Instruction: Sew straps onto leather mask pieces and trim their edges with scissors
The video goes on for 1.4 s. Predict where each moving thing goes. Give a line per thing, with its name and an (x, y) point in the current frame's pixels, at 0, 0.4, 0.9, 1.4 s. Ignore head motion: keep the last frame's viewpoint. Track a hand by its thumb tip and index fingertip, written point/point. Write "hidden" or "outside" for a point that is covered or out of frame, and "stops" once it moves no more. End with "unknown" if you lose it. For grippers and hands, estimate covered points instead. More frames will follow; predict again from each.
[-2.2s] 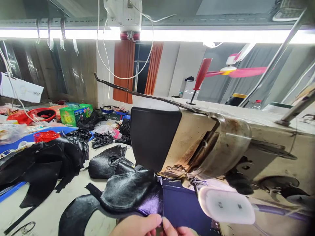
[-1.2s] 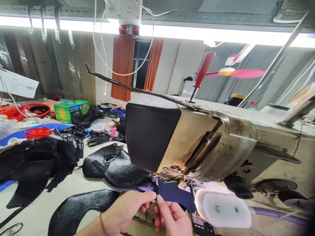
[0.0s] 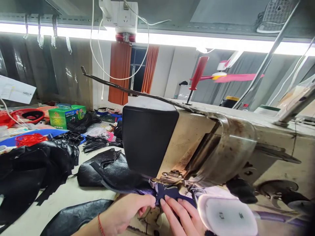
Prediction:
black leather mask piece with strap: (125, 178) (123, 176) (122, 177) (119, 180)
left hand: (152, 200)/(144, 210) (155, 191)/(149, 207) (156, 187)/(146, 203) (153, 188)/(145, 202)

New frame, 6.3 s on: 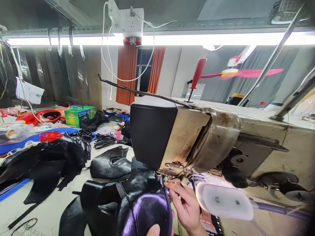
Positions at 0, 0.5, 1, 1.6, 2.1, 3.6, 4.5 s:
black leather mask piece with strap: (135, 206) (128, 195) (131, 190) (129, 187) (128, 188) (125, 184) (123, 184)

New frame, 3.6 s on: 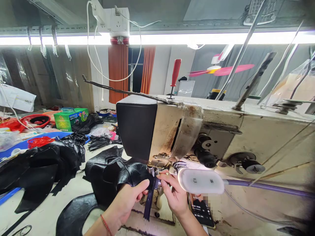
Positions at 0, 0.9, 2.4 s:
left hand: (151, 179)/(139, 198) (150, 180)/(148, 194) (153, 167)/(149, 184)

